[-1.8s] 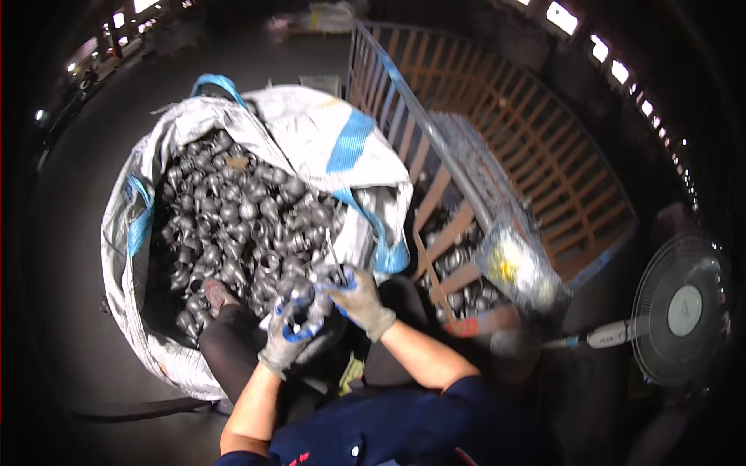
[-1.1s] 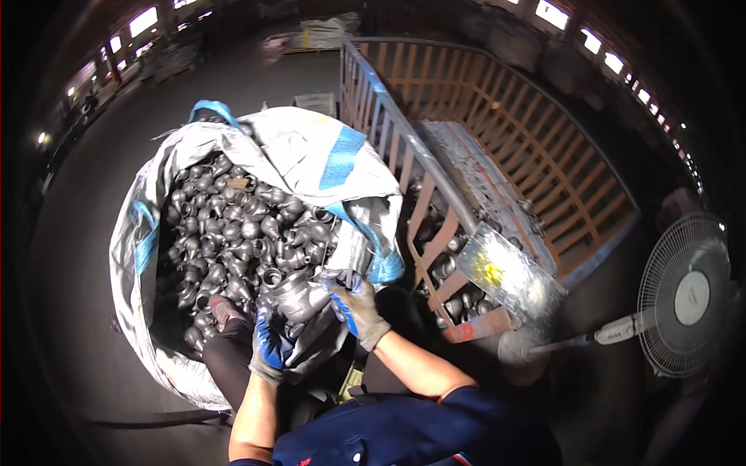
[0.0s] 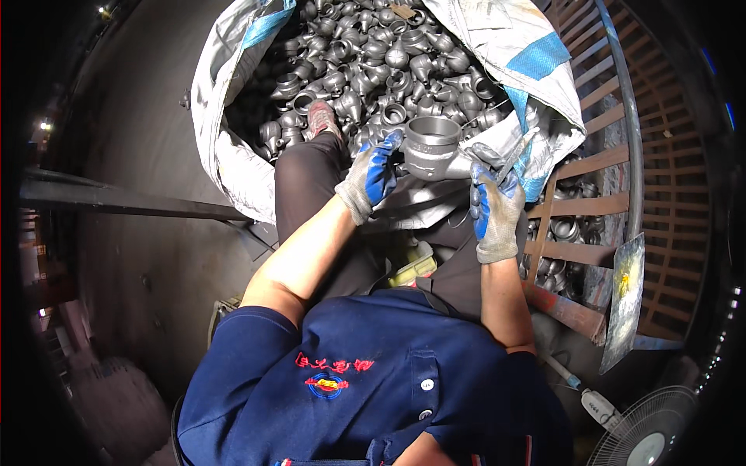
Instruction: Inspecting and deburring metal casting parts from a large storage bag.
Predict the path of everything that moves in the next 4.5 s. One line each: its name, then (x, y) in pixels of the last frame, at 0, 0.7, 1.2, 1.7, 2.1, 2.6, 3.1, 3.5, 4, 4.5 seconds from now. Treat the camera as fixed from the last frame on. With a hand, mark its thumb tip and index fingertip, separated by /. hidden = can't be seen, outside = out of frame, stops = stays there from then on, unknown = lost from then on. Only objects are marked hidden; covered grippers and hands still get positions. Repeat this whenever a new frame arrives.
gray metal casting: (434, 148) (441, 153) (434, 152) (425, 143) (429, 146) (430, 157) (481, 121) (673, 184) hidden hidden
thin flat metal hand tool: (514, 156) (509, 152) (503, 156) (460, 162) (464, 166) (496, 172) (475, 197) (470, 199) (465, 201) hidden
left hand: (398, 136)/(407, 132) (406, 137)/(415, 128) (400, 133)/(411, 141) (393, 131)/(398, 135) (399, 136)/(402, 138) (398, 131)/(406, 139) (444, 79)/(454, 72) (686, 177)/(678, 161) (517, 71)/(518, 59) (280, 116)/(270, 115)
right hand: (479, 169)/(484, 164) (469, 162)/(475, 160) (475, 165)/(476, 159) (444, 179)/(460, 153) (454, 176)/(462, 151) (478, 172)/(476, 176) (466, 205)/(449, 208) (450, 217)/(439, 214) (454, 218)/(440, 216) (433, 220)/(437, 213)

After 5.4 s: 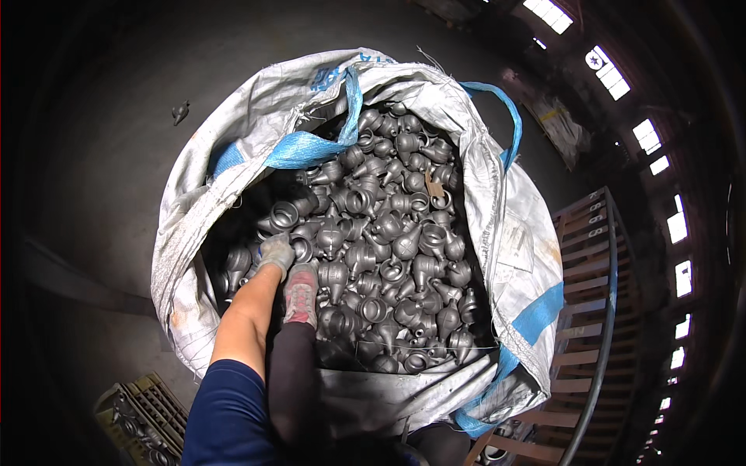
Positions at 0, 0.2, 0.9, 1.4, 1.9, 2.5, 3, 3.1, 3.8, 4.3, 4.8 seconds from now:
gray metal casting: (300, 247) (325, 240) (423, 384) (437, 415) (443, 396) (444, 407) (457, 425) (452, 424) (453, 391) stops
thin flat metal hand tool: hidden hidden (453, 433) (483, 446) (486, 445) (491, 445) (480, 435) (478, 433) (463, 418) (453, 409) (447, 407)
left hand: (285, 243)/(284, 240) (315, 249)/(315, 233) (417, 375)/(404, 360) (427, 399)/(423, 396) (429, 369)/(445, 368) (430, 388)/(441, 373) (444, 419)/(459, 392) (435, 433)/(449, 408) (425, 424)/(448, 408) (420, 431)/(447, 416) (429, 423)/(443, 417)
right hand: (408, 395)/(409, 391) (398, 396)/(397, 393) (441, 429)/(434, 416) (469, 442)/(464, 428) (472, 424)/(462, 418) (454, 452)/(474, 429) (473, 440)/(485, 421) (472, 440)/(484, 420) (450, 447)/(467, 423) (443, 441)/(455, 418) (441, 441)/(450, 422)

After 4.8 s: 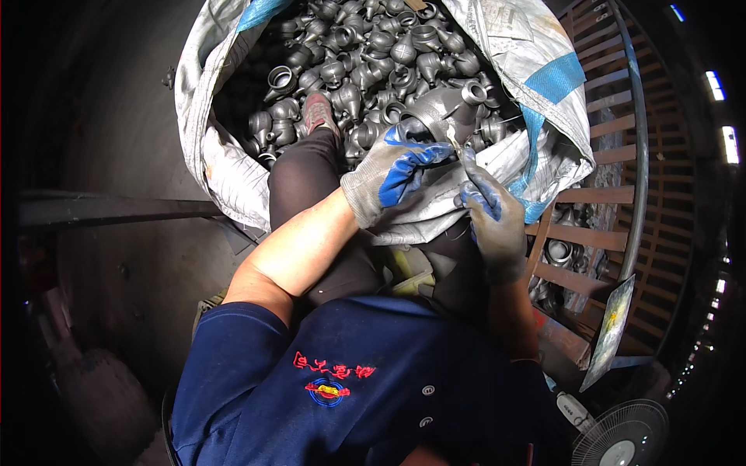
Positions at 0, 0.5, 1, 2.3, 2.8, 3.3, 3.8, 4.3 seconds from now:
gray metal casting: (442, 114) (445, 115) (444, 133) (482, 156) (450, 149) (455, 162) (457, 155) (465, 157)
thin flat metal hand tool: (458, 149) (462, 151) (499, 166) (566, 173) (541, 169) (511, 145) (515, 173) (532, 180)
left hand: (439, 164)/(450, 153) (442, 163)/(454, 144) (442, 139)/(441, 135) (428, 134)/(435, 113) (423, 107)/(463, 119) (445, 166)/(456, 141) (448, 139)/(458, 124) (445, 133)/(456, 123)
right hand: (466, 196)/(469, 170) (474, 196)/(471, 165) (487, 195)/(488, 167) (524, 168)/(535, 150) (488, 179)/(499, 159) (475, 164)/(496, 138) (475, 179)/(493, 156) (480, 189)/(504, 169)

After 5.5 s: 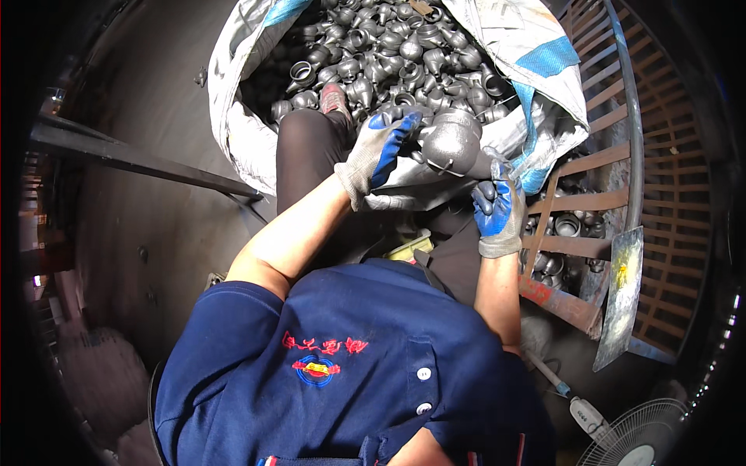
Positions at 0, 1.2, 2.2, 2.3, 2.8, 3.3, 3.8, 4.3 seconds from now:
gray metal casting: (451, 142) (470, 148) (494, 143) (483, 140) (442, 145) (412, 118) stops
thin flat metal hand tool: (513, 167) hidden (544, 154) (546, 138) (508, 115) (453, 142) (448, 139) (469, 148)
left hand: (415, 114)/(429, 117) (456, 113)/(462, 112) (455, 136)/(462, 135) (447, 149)/(450, 139) (435, 146)/(454, 138) (412, 126)/(419, 111) (417, 129)/(420, 108) (419, 130)/(414, 106)
right hand: (501, 166)/(494, 156) (512, 176)/(494, 178) (500, 170)/(520, 141) (497, 162)/(504, 139) (478, 120)/(483, 104) (466, 181)/(466, 147) (458, 170)/(460, 147) (461, 161)/(467, 135)

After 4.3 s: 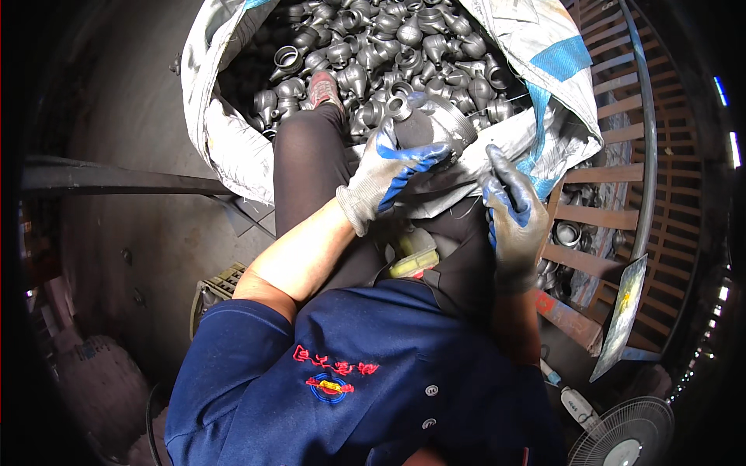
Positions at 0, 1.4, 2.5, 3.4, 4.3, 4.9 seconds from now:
gray metal casting: (434, 132) (444, 151) (456, 154) (452, 150) (451, 160) (575, 103)
thin flat metal hand tool: (495, 172) (504, 159) (529, 179) (523, 190) (513, 184) (484, 202)
left hand: (441, 148)/(434, 115) (451, 168)/(452, 142) (455, 197)/(454, 116) (424, 139)/(428, 118) (421, 121)/(434, 127) (546, 51)/(544, 55)
right hand: (486, 186)/(494, 158) (471, 171)/(476, 165) (496, 181)/(505, 163) (484, 192)/(492, 171) (496, 188)/(486, 175) (463, 216)/(455, 199)

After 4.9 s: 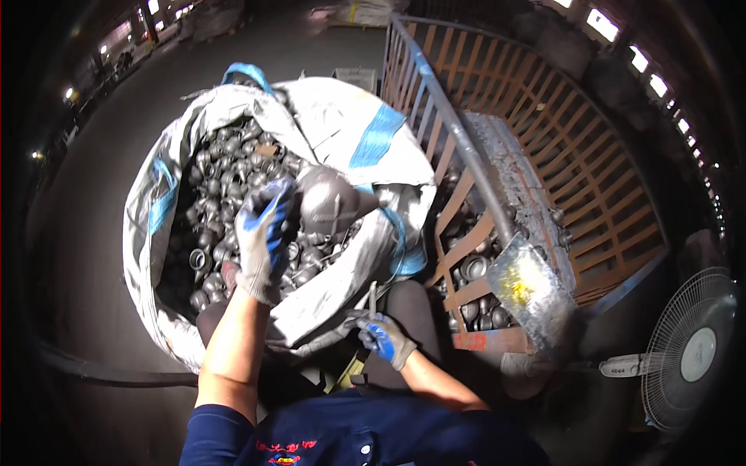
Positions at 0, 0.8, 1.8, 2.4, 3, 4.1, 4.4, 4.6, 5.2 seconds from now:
gray metal casting: hidden hidden hidden (206, 269) (276, 265) (308, 307) (294, 278) (289, 267) (296, 263)
thin flat metal hand tool: (373, 301) (366, 295) hidden hidden (354, 289) (325, 245) (330, 273) (332, 289) (352, 274)
left hand: (280, 192)/(286, 193) (356, 162)/(367, 162) (212, 277)/(205, 277) (213, 274)/(210, 271) (266, 255)/(268, 251) (299, 267)/(322, 261) (295, 273)/(305, 260) (276, 259)/(285, 248) (265, 253)/(284, 239)
right hand: (360, 322)/(350, 312) (352, 310)/(344, 302) (351, 331)/(344, 321) (359, 342)/(350, 333) (342, 300)/(334, 294) (314, 269)/(309, 260) (332, 276)/(329, 271) (316, 301)/(318, 294) (323, 288)/(326, 264)

